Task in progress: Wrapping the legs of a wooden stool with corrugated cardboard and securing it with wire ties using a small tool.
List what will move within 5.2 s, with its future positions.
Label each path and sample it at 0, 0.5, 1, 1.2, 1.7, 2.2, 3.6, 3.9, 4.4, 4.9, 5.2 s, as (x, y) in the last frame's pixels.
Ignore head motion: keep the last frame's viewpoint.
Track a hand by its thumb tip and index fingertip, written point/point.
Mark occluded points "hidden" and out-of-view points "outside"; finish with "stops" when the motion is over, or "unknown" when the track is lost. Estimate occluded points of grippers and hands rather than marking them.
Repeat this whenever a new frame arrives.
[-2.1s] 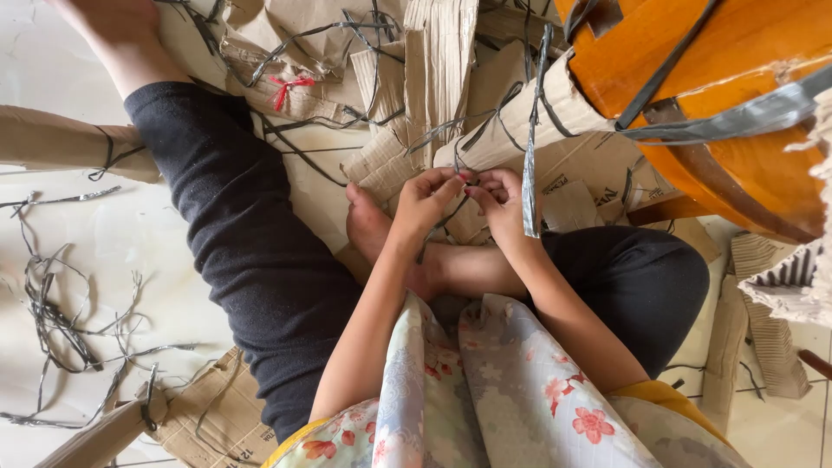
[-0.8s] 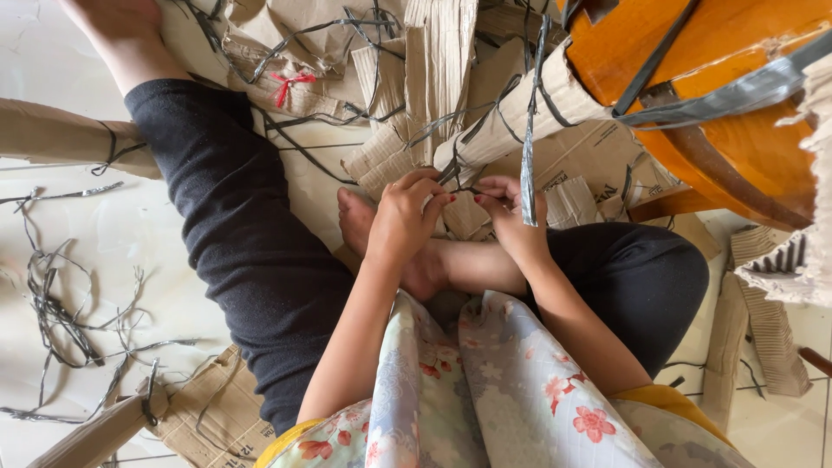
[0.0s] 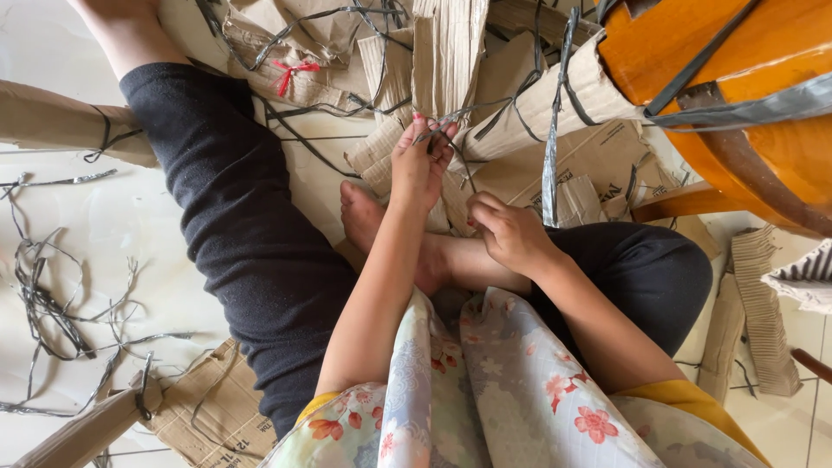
dark plastic tie: (452, 149) (459, 152) (466, 150) (473, 150) (476, 155) stops
left hand: (417, 115)/(432, 126) (398, 130)/(412, 145) (419, 128)/(420, 150) (472, 161)/(467, 153) (483, 163)/(486, 155) (490, 172)/(486, 161) (478, 173)/(473, 163) (479, 171)/(471, 164) (478, 175)/(468, 167) (471, 172)/(462, 154) (473, 169)/(468, 151)
right hand: (480, 216)/(476, 222) (498, 179)/(502, 194) (498, 167)/(496, 172) (504, 172)/(504, 176) (506, 191)/(503, 199) (512, 172)/(514, 165) (484, 162)/(483, 159) (486, 166)/(486, 159) (484, 163)/(481, 159) (483, 162)/(488, 162) (477, 162)/(484, 164)

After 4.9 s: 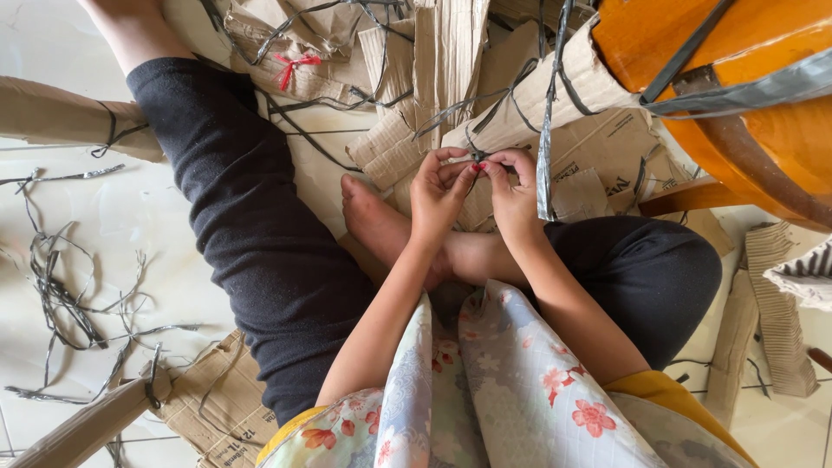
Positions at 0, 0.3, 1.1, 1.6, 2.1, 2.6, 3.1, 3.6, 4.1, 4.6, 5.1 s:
orange wooden stool partly wrapped in cardboard: (718, 81) (718, 81) (718, 81) (718, 81) (718, 81) (718, 81) (718, 81) (718, 81) (718, 81) (714, 56) (738, 43)
left hand: (472, 168)/(463, 150) (474, 165)/(469, 147) (475, 164)/(470, 156) (475, 158)/(470, 155) (465, 147)/(463, 145) (459, 133)/(460, 131) (434, 154)/(429, 146) (436, 216)/(443, 215) (418, 216)/(422, 218) (415, 204)/(424, 206) (412, 208)/(421, 212)
right hand: (484, 158)/(489, 158) (477, 158)/(485, 160) (476, 181)/(480, 183) (491, 177)/(484, 182) (492, 187)/(488, 185) (502, 190)/(494, 181) (498, 190)/(503, 183) (474, 231)/(486, 233) (426, 177)/(429, 154) (436, 147)/(443, 156) (462, 137)/(463, 146)

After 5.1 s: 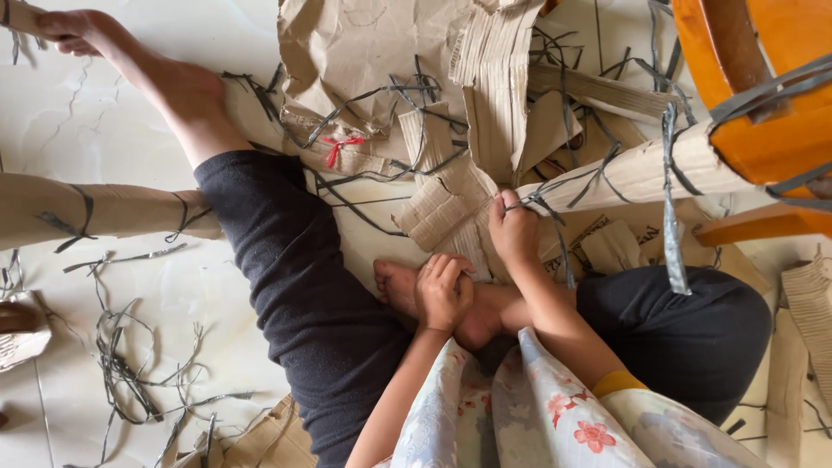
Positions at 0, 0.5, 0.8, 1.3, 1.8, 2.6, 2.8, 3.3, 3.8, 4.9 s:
orange wooden stool partly wrapped in cardboard: (761, 117) (806, 101) (806, 107) (781, 122) (765, 122) (712, 108) stops
corrugated cardboard strip: (497, 94) (497, 94) (462, 105) (462, 111) (427, 139) (410, 180) (420, 206) (452, 291) (369, 224) (409, 301)
left hand: (460, 271)/(471, 276) (484, 262)/(479, 251) (505, 204)/(478, 204) (491, 215)/(494, 224) (430, 230)/(431, 242) (400, 257)/(402, 276) (424, 282)/(426, 302) (411, 333)/(386, 310) (388, 277)/(383, 290) (394, 281)/(381, 253)
right hand: (497, 198)/(498, 206) (510, 214)/(512, 208) (506, 226)/(509, 223) (517, 208)/(547, 193) (505, 210)/(524, 201) (451, 273)/(499, 232) (445, 288)/(483, 241) (473, 289)/(481, 276) (433, 310)/(461, 249) (454, 276)/(450, 258)

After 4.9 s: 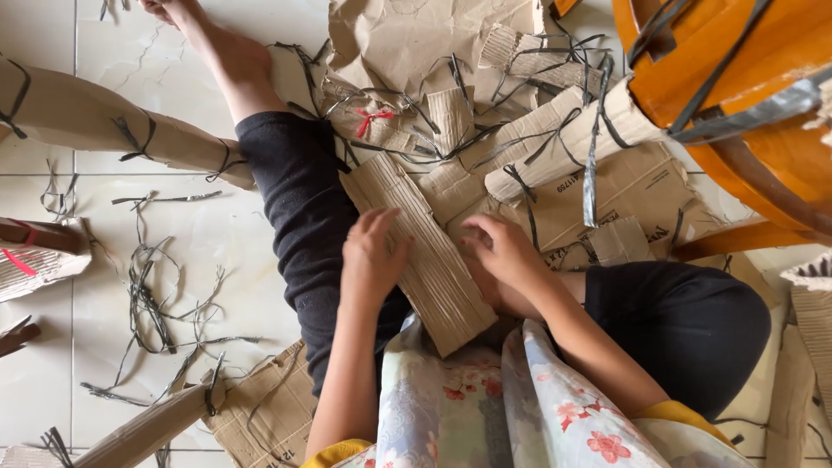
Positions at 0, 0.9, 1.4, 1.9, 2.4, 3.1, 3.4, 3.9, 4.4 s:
corrugated cardboard strip: (419, 254) (414, 231) (411, 228) (412, 245) (419, 255) (425, 267) (425, 268) (442, 270) (423, 248)
bunch of dark plastic ties: (435, 152) (396, 138) (419, 126) (396, 200) (388, 244) (316, 166) (326, 174) (367, 156) (576, 247)
left hand: (407, 238)/(398, 210) (428, 255)/(430, 228) (429, 246)/(430, 222) (408, 233)/(402, 213) (394, 224)/(387, 183) (420, 250)/(427, 256) (414, 257)/(423, 268) (427, 251)/(427, 259) (457, 259)/(448, 227)
right hand: (463, 243)/(462, 226) (416, 182)/(425, 172) (428, 153)/(434, 154) (429, 249)/(452, 261) (429, 257)/(447, 280) (364, 185)/(364, 185) (371, 187)/(372, 192) (404, 172)/(407, 175) (543, 246)/(546, 263)

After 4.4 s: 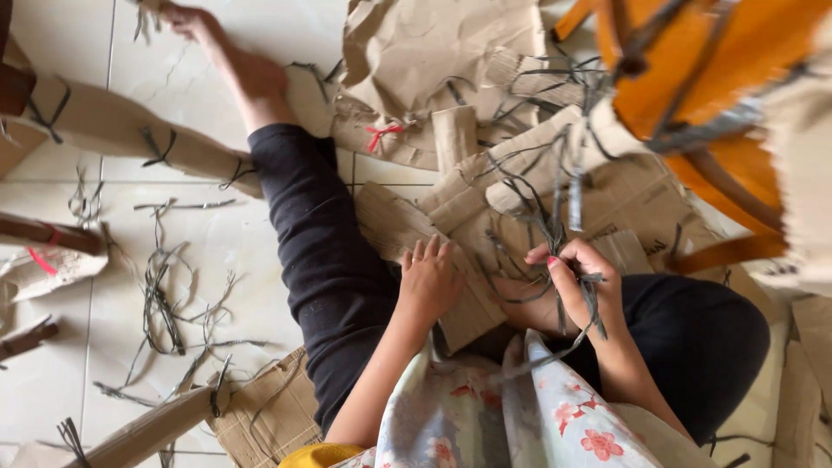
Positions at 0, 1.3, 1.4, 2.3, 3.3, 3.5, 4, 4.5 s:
orange wooden stool partly wrapped in cardboard: (715, 104) (829, 132) outside outside (826, 48) (823, 52) outside outside
bunch of dark plastic ties: (559, 254) (688, 294) (697, 287) (729, 166) (694, 278) (691, 276) (685, 271) (616, 227)
left hand: (461, 274)/(452, 244) (623, 250)/(639, 238) (630, 240)/(632, 237) (528, 166)/(547, 117) (774, 242)/(729, 180) (768, 238)/(724, 183) (765, 227)/(728, 161) (685, 176)/(680, 75)
right hand: (539, 259)/(542, 274) (757, 212)/(774, 234) (754, 208)/(769, 234) (706, 151)/(770, 185) (681, 238)/(700, 252) (673, 239)/(693, 255) (670, 232)/(690, 261) (600, 198)/(625, 192)

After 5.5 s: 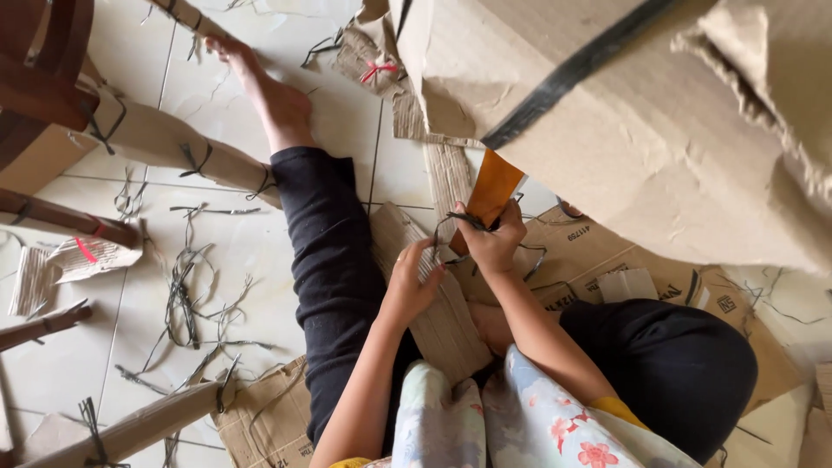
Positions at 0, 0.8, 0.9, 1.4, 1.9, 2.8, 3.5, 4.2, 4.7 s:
orange wooden stool partly wrapped in cardboard: (624, 110) (607, 150) stops
corrugated cardboard strip: (432, 296) (429, 290) (431, 293) (470, 260) (441, 271) (475, 208) (481, 203) (486, 210) (488, 204)
bunch of dark plastic ties: (468, 225) (498, 244) (497, 245) (497, 263) (498, 288) (498, 288) (498, 288) (520, 241) (528, 234)
left hand: (445, 268)/(437, 241) (468, 321)/(464, 302) (468, 308)/(459, 296) (412, 247)/(410, 245) (411, 258)/(397, 233) (462, 167)/(457, 161) (506, 200)/(470, 156) stops
right hand: (461, 207)/(489, 205) (499, 253)/(520, 253) (508, 254)/(530, 248) (472, 298)/(506, 245) (480, 264)/(495, 254) (540, 186)/(565, 192) (532, 215)/(529, 186) (494, 261)/(497, 258) (542, 234)/(542, 237)

